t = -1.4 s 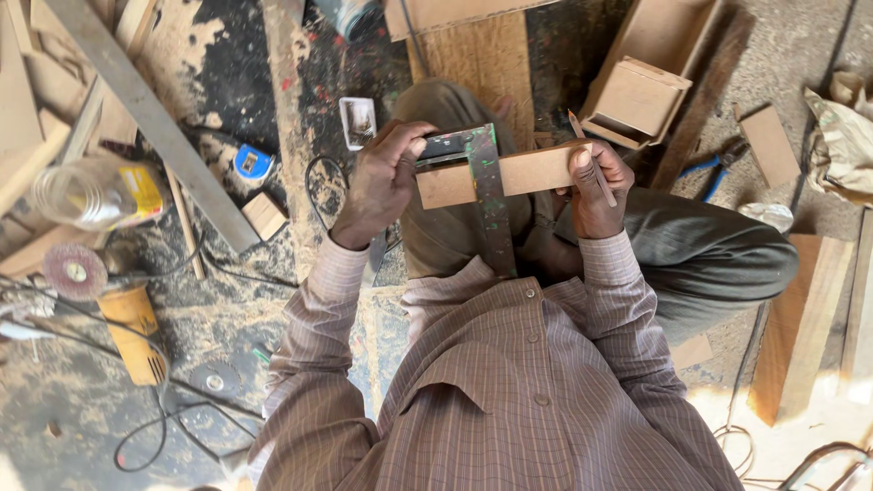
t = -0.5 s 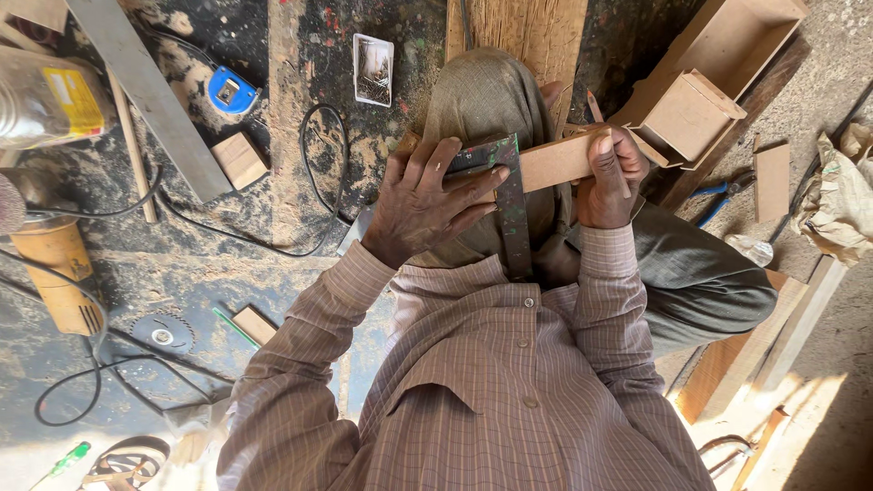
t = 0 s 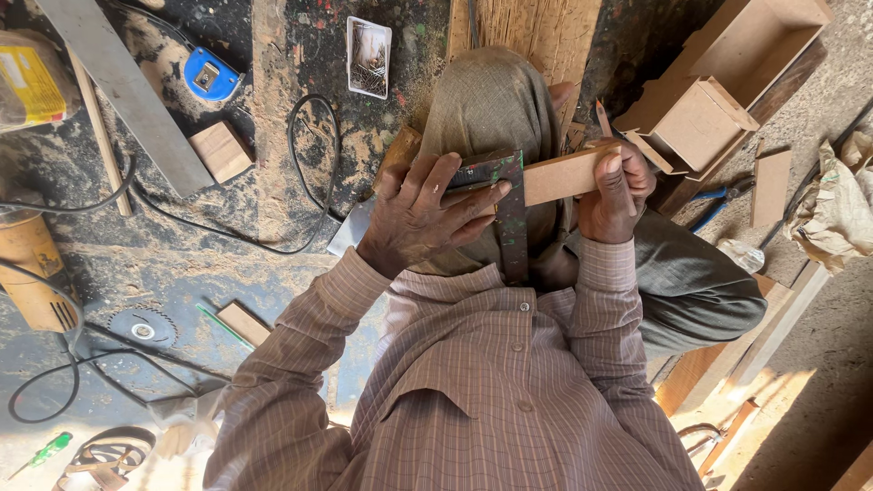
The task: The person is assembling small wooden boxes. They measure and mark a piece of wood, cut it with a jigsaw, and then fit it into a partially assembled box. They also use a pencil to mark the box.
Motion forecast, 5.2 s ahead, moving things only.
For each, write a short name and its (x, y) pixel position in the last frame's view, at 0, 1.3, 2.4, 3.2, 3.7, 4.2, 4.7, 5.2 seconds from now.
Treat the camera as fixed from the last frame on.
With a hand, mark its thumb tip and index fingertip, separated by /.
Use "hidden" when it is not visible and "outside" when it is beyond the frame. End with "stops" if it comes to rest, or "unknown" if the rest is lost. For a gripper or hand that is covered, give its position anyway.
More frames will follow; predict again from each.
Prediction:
short MDF strip: (529, 183) (527, 174) (516, 160) (516, 162) (520, 175) (514, 193) (487, 198) (502, 203)
metal try square: (510, 195) (506, 188) (498, 187) (494, 190) (494, 193) (277, 121) (246, 125) (246, 125)
pencil: (611, 147) (599, 126) (546, 197) (550, 213) (628, 187) (633, 229) (610, 231) (737, 97)
left hand: (495, 214)/(506, 187) (489, 207)/(499, 174) (481, 207)/(487, 166) (480, 207)/(488, 172) (462, 207)/(482, 180) (231, 158)/(203, 142) (440, 233)/(382, 153) (480, 231)/(480, 180)
right hand: (615, 160)/(599, 154) (606, 150)/(592, 148) (529, 190)/(535, 177) (525, 202)/(533, 186) (611, 173)/(623, 148) (609, 192)/(603, 172) (584, 201)/(580, 180) (642, 156)/(735, 84)

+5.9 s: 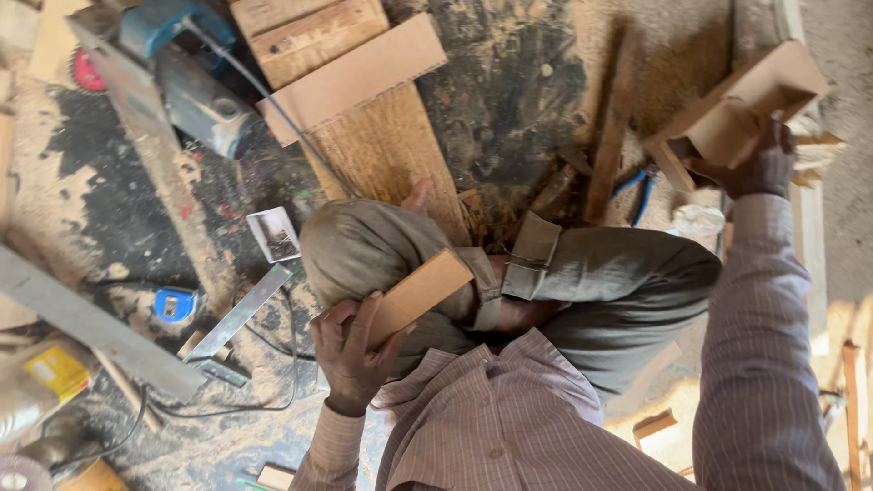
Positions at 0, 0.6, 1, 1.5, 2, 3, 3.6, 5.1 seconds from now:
short MDF strip: (409, 299) (400, 289) (367, 258) (384, 52) (392, 15) (399, 25) (393, 8) (397, 7)
pencil: (491, 78) (420, 41) (463, 78) (515, 123) (565, 166) (506, 132) stops
long wide MDF panel: (353, 79) (353, 77) (507, 61) (556, 61) stops
left hand: (408, 328)/(375, 297) (400, 317)/(369, 283) (365, 287)/(320, 256) (384, 76)/(370, 24) (377, 47)/(372, 17) (376, 49)/(377, 26) (372, 40)/(369, 11) (376, 43)/(374, 12)
right hand: (680, 162)/(762, 106) (406, 78)/outside (549, 102)/(550, 50) (567, 110)/(603, 83) (536, 165)/(555, 133) (561, 180)/(579, 154) outside (534, 18)/outside

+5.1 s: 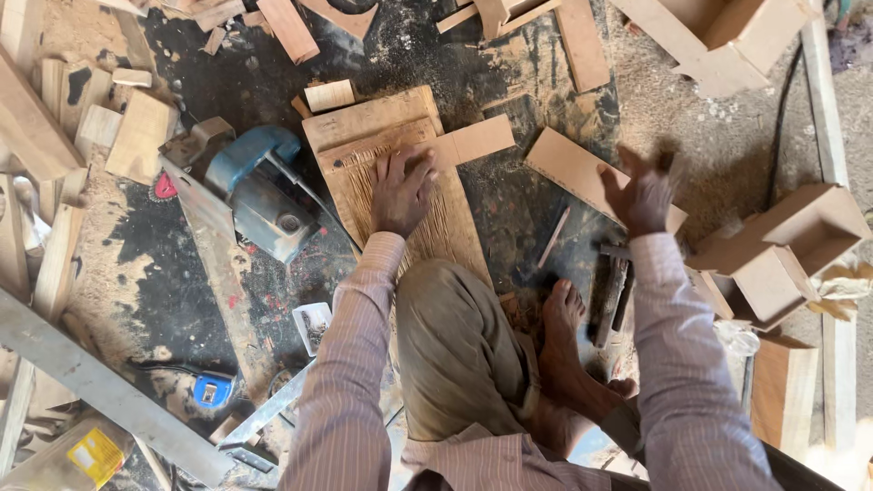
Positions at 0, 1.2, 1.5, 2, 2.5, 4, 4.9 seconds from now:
blue power saw with red blade: (243, 188) (265, 198) (260, 232) (475, 244) (688, 306) (575, 235) (547, 206)
left hand: (438, 169)/(439, 144) (316, 144)/(247, 137) (294, 199)/(240, 206) (552, 309)/(498, 271) (683, 447)/(649, 396) (446, 173)/(444, 144) (456, 171)/(450, 143)
right hand: (593, 155)/(615, 130) (562, 244)/(572, 224) (574, 256)/(570, 220) (572, 268)/(532, 252) (758, 339)/(748, 336) (610, 219)/(612, 228) (588, 177)/(591, 177)

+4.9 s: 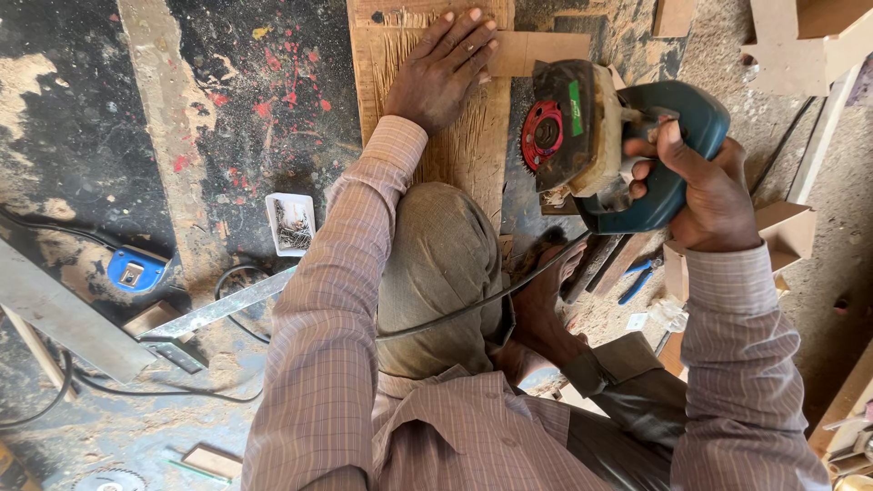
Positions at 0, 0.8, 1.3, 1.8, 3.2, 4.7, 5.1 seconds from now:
blue power saw with red blade: (617, 147) (618, 141) (624, 146) (630, 154) (629, 172) (669, 210) (599, 145)
left hand: (490, 74)/(496, 36) (485, 74)/(491, 40) (480, 74)/(486, 45) (481, 73)/(488, 42) (471, 77)/(479, 53) (309, 154)/(291, 127) (293, 190)/(298, 166)
right hand: (667, 127)/(661, 129) (647, 125)/(648, 130) (671, 125)/(662, 119) (675, 150)/(673, 126) (697, 157)/(680, 160) (828, 211)/(780, 170) (787, 94)/(670, 96)

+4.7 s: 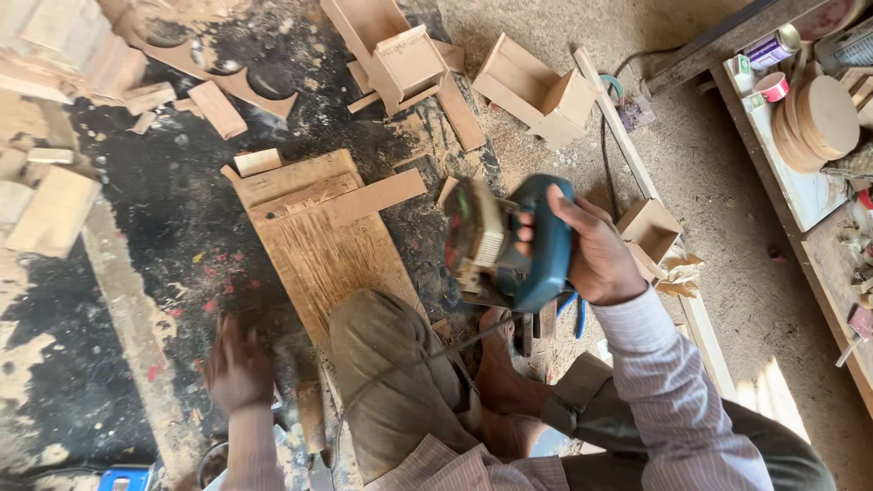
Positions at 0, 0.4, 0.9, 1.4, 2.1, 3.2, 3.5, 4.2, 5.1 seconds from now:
blue power saw with red blade: (507, 243) (390, 230) (188, 283) (159, 283) (153, 234) (179, 265) stops
small white tray of nails: hidden hidden hidden hidden hidden (170, 397) (171, 404) (185, 421) (187, 429)
left hand: (254, 328)/(235, 314) (252, 364)/(251, 343) (234, 360)/(223, 345) (208, 374)/(218, 353) (208, 371)/(218, 351) (63, 407)/(126, 405) (89, 408)/(116, 408) (191, 435)/(175, 439) (487, 435)/(493, 405)
right hand: (557, 195)/(535, 187) (433, 155)/(402, 180) (163, 201)/(162, 212) (83, 199)/(98, 223) (104, 148)/(108, 123) (482, 261)/(484, 244) (486, 273)/(485, 255) (551, 276)/(506, 278) (544, 429)/(463, 423)

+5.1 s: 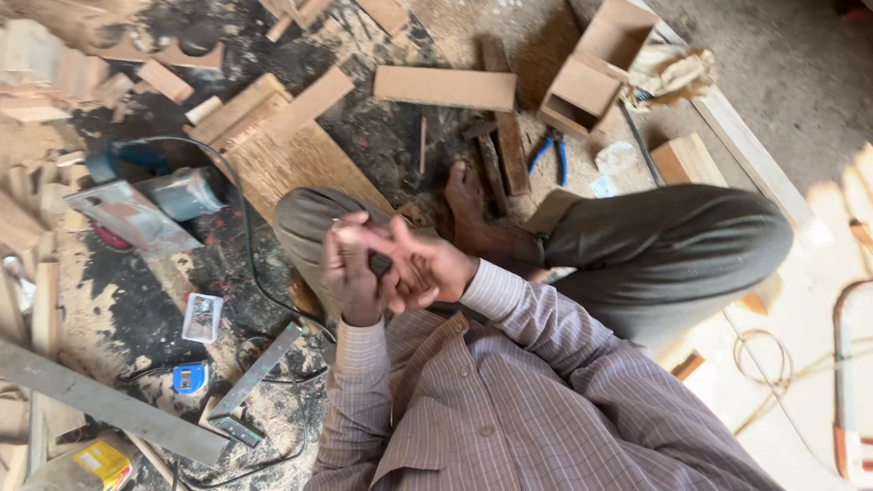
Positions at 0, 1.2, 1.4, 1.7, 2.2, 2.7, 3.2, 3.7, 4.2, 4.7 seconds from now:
left hand: (345, 233)/(363, 216) (321, 224)/(340, 227) (323, 218)/(344, 225) (332, 235)/(350, 235) (342, 238)/(361, 250) (328, 256)/(365, 239) (346, 265)/(367, 264) (378, 265)/(391, 277) (362, 265)/(382, 273) (377, 267)/(380, 258)
right hand: (399, 217)/(343, 239) (348, 275)/(323, 241) (350, 275)/(327, 244) (360, 268)/(340, 238) (377, 272)/(350, 248) (380, 282)/(356, 245) (388, 302)/(358, 269) (396, 318)/(365, 279) (393, 306)/(367, 244) (401, 276)/(388, 219)

